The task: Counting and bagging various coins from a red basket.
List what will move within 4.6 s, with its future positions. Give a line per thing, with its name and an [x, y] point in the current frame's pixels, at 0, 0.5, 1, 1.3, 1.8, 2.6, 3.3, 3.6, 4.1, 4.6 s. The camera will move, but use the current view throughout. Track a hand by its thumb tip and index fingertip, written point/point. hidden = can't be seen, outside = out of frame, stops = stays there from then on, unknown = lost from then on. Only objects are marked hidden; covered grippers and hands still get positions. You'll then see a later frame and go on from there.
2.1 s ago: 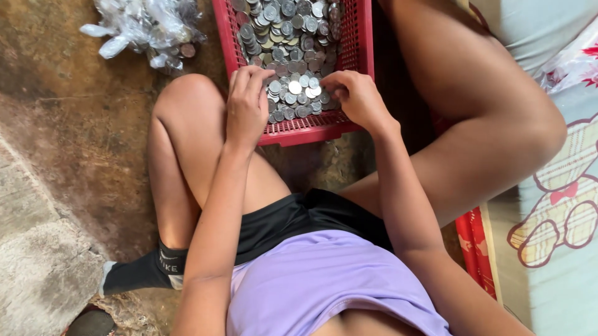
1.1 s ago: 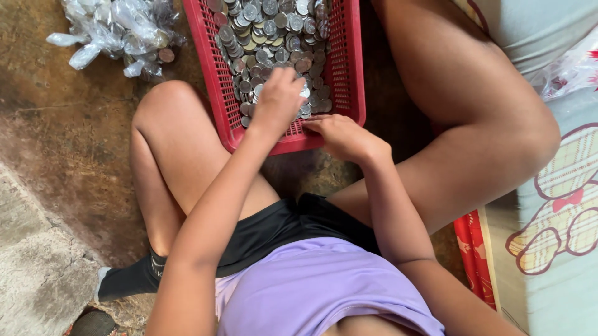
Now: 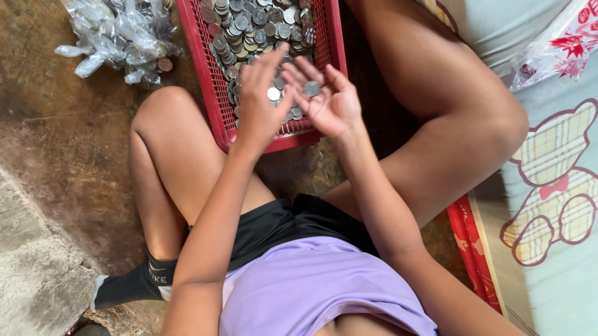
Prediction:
handful of silver coins: [312, 89] [338, 77] [341, 76] [340, 79] [336, 79] [335, 80] [330, 89] stops
left hand: [291, 86]/[285, 47] [291, 96]/[289, 81] [299, 89]/[297, 76] [297, 79]/[291, 73] [298, 80]/[298, 66] [281, 88]/[292, 74] [293, 68]/[286, 59] [288, 84]/[283, 74] [295, 73]/[291, 64] [290, 86]/[282, 74]
right hand: [329, 64]/[296, 60] [356, 55]/[328, 46] [358, 56]/[330, 47] [354, 60]/[328, 50] [353, 58]/[326, 50] [351, 58]/[328, 49] [343, 69]/[320, 62] stops

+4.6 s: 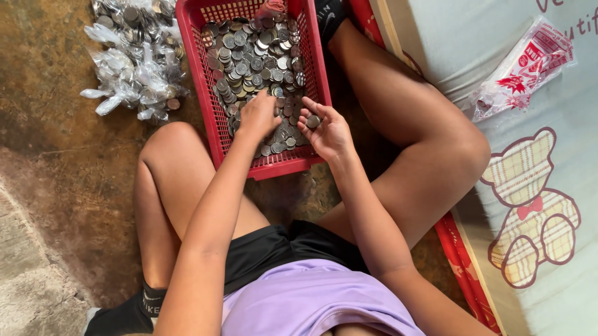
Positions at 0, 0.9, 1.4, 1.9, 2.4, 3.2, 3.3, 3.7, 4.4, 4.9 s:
handful of silver coins: [313, 121] [314, 118] [314, 111] [315, 114] [321, 111] [322, 118] [336, 128] [453, 131] hidden hidden
left hand: [279, 121]/[272, 112] [287, 129]/[280, 123] [284, 107]/[281, 99] [287, 117]/[279, 114] [295, 126]/[284, 114] [312, 101]/[302, 86] [309, 96]/[306, 85] [416, 110]/[417, 105] [450, 76]/[451, 73] [441, 101]/[448, 97]
right hand: [319, 105]/[303, 99] [319, 101]/[305, 97] [321, 96]/[307, 93] [323, 98]/[307, 93] [331, 94]/[317, 92] [329, 104]/[318, 102] [338, 100]/[343, 117] [472, 105]/[455, 124] [447, 92]/[468, 77] [439, 96]/[459, 82]

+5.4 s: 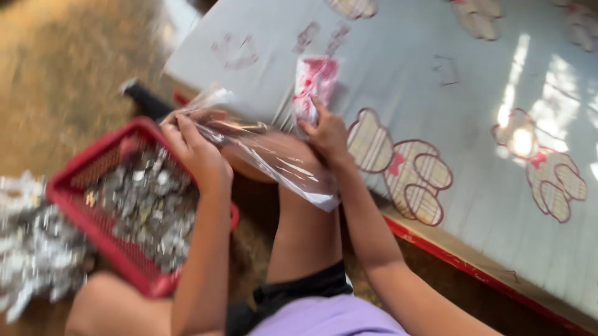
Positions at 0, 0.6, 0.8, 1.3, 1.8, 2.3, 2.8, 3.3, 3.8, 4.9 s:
clear plastic bag: [262, 151] [213, 202] [218, 206] [223, 228] [231, 239] [255, 244] [251, 245] [249, 240] [257, 240] [251, 233]
handful of silver coins: hidden hidden hidden [254, 196] hidden hidden hidden hidden [258, 224] hidden
left hand: [180, 117]/[187, 110] [148, 179]/[154, 171] [153, 210]/[129, 206] [242, 218]/[242, 219] [247, 234]/[256, 248] [247, 239]/[258, 238] [250, 232]/[248, 234] [234, 237]/[222, 231] [253, 234]/[246, 217] [253, 246]/[240, 213]
right hand: [297, 122]/[314, 99] [249, 222]/[254, 222] [234, 198]/[248, 200] [243, 179]/[238, 195] [256, 219]/[262, 223] [253, 224]/[269, 229] [250, 233]/[254, 228] [256, 226]/[265, 221] [255, 212]/[240, 215] [265, 217]/[252, 217]

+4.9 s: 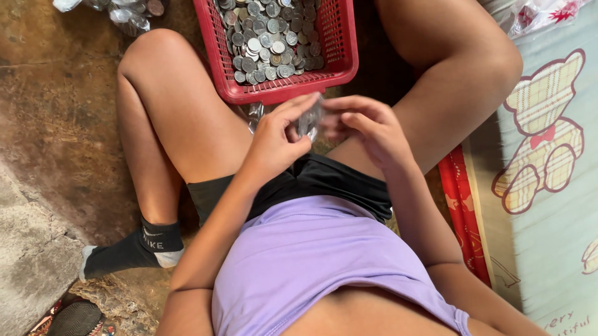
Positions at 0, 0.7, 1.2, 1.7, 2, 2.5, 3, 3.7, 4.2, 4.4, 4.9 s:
clear plastic bag: [306, 121] [302, 132] [296, 111] stops
handful of silver coins: hidden hidden hidden hidden [323, 40] [344, 43] [328, 51] [367, 33] [356, 37] [351, 42] [362, 38]
left hand: [306, 138]/[316, 93] [284, 133]/[294, 124] [315, 57]/[313, 41] [318, 51]/[314, 43] [318, 35]/[312, 29] [307, 40]/[300, 34] [330, 40]/[330, 29] [311, 31]/[315, 23] [355, 14]/[349, 12] [360, 4]/outside [310, 42]/[313, 32]
right hand: [344, 118]/[323, 106] [312, 138]/[308, 111] [351, 92]/[348, 77] [371, 48]/[363, 41] [358, 30]/[340, 22] [350, 29]/[346, 34] [339, 30]/[312, 29] [392, 12]/outside [379, 13]/[349, 5] [372, 14]/[350, 10] [377, 16]/[360, 8]

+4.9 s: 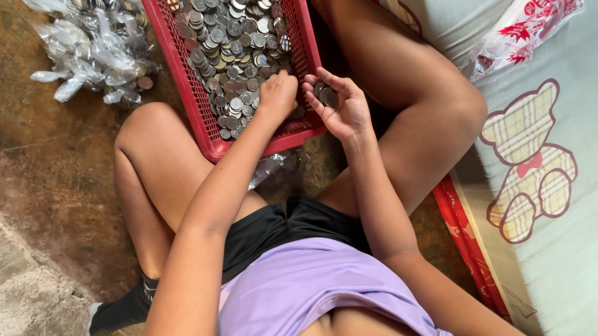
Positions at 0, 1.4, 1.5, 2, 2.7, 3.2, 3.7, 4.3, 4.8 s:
handful of silver coins: [326, 95] [319, 98] [318, 97] [317, 97] [306, 104] [314, 97] [317, 98] stops
left hand: [287, 96]/[289, 87] [270, 97]/[268, 80] [268, 94]/[265, 75] [275, 109]/[272, 97] [293, 100]/[291, 99] [279, 80]/[278, 69] [276, 97]/[280, 86] [285, 114]/[287, 94] [258, 56]/[255, 76]
right hand: [336, 76]/[320, 71] [331, 80]/[310, 75] [329, 80]/[309, 75] [325, 79]/[308, 77] [318, 83]/[292, 81] [328, 80]/[308, 78] [331, 79]/[311, 75] stops

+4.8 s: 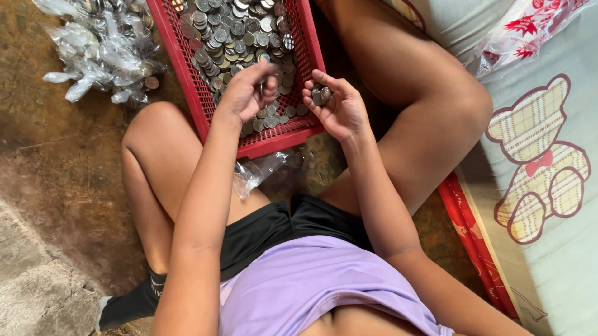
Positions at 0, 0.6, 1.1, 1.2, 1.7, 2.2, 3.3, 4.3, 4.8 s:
handful of silver coins: [320, 95] [319, 93] [303, 103] [300, 106] [289, 146] [276, 193] [315, 195] hidden hidden
left hand: [260, 57]/[257, 76] [291, 112]/[286, 98] [271, 67]/[290, 55] [293, 83]/[302, 54] [226, 144]/[231, 133] [251, 170]/[245, 164] [301, 174]/[296, 174] [291, 98]/[290, 100] [289, 91]/[288, 91]
right hand: [331, 79]/[314, 72] [334, 75]/[313, 70] [320, 82]/[295, 80] [316, 82]/[299, 84] [294, 95]/[309, 118] [274, 174]/[250, 174] [336, 161]/[303, 173] [335, 96]/[326, 83] [334, 84]/[322, 72]

